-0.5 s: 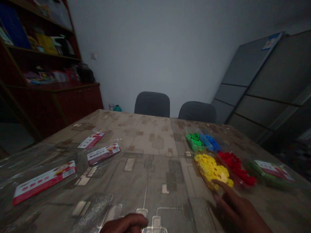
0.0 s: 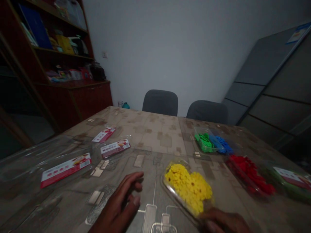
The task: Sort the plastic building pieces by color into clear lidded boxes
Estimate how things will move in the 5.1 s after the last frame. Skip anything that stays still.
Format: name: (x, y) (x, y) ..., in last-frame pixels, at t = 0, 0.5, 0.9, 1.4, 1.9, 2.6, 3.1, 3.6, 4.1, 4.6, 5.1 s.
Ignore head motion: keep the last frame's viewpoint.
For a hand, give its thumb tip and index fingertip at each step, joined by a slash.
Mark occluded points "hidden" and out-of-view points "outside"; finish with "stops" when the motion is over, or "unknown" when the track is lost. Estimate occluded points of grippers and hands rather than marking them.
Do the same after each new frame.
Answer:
clear lid with brown and white label: (116, 149) (116, 149) (116, 149) (116, 149) (116, 149) (116, 149) (117, 149) (121, 159) (150, 196) (154, 201) (156, 201)
clear box of yellow gear pieces: (198, 185) (164, 197) (155, 205) (154, 204) (154, 206) (157, 204) (157, 202) (157, 200) (154, 212) (154, 211) (155, 210)
left hand: (138, 193)/(141, 175) (143, 194)/(142, 175) (134, 203)/(129, 177) (133, 205)/(133, 179) (130, 203)/(130, 180) (122, 189)/(129, 181) (112, 153)/(113, 139) (107, 142)/(117, 135) (138, 172)/(147, 168) (140, 175)/(138, 181) (143, 175)/(134, 184)

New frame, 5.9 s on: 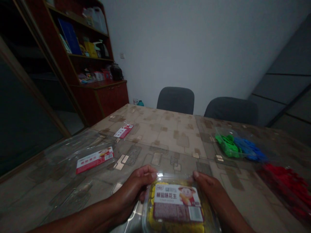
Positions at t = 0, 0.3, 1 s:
left hand: (160, 176)/(155, 181) (159, 177)/(153, 179) (161, 172)/(164, 173)
right hand: (192, 171)/(193, 188) (191, 171)/(189, 187) (191, 169)/(186, 180)

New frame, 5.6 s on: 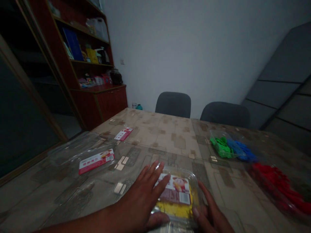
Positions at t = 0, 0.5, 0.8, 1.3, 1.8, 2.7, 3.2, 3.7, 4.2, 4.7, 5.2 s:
clear lid with brown and white label: (170, 191) (167, 188) (170, 189) (263, 229) outside outside hidden hidden hidden hidden hidden
clear box of yellow gear pieces: (171, 202) (168, 199) (172, 200) outside outside outside outside hidden hidden hidden hidden
clear box of red pieces: (279, 188) (279, 188) (279, 188) (279, 188) (279, 188) (275, 178) (198, 184) (165, 193) (168, 195) stops
clear lid with red and white label: (97, 161) (97, 161) (97, 161) (97, 161) (97, 161) (97, 161) (97, 161) (97, 161) (97, 161) (95, 161) (105, 168)
left hand: (168, 226)/(169, 178) (156, 223)/(166, 170) (155, 214)/(168, 170) outside/(246, 196) outside outside (165, 203)/(172, 170) (153, 224)/(155, 171) (118, 150)/(124, 141) (104, 162)/(110, 147) (111, 167)/(122, 147)
right hand: (196, 202)/(195, 181) (169, 229)/(167, 170) (175, 223)/(164, 167) outside/(243, 201) outside (284, 197)/(272, 187) (214, 209)/(203, 199) (183, 198)/(171, 195) (194, 190)/(184, 189) unknown

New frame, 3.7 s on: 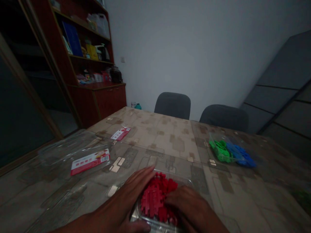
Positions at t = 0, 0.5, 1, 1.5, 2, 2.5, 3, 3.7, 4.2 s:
clear box of red pieces: (163, 199) (166, 200) (167, 200) (167, 200) (166, 200) (167, 202) (169, 204) (169, 207) (168, 211)
clear lid with red and white label: (90, 162) (90, 162) (90, 161) (100, 169) (101, 174) (106, 177) (147, 198) (169, 198) (169, 197)
left hand: (149, 232)/(153, 174) (115, 151)/(122, 141) (100, 162)/(107, 147) (106, 168)/(119, 147) (115, 153)/(120, 146) (121, 150)/(124, 143) (159, 167)/(165, 168) (169, 180)/(178, 166) outside/(163, 179)
right hand: (182, 205)/(169, 201) (194, 197)/(183, 195) unknown

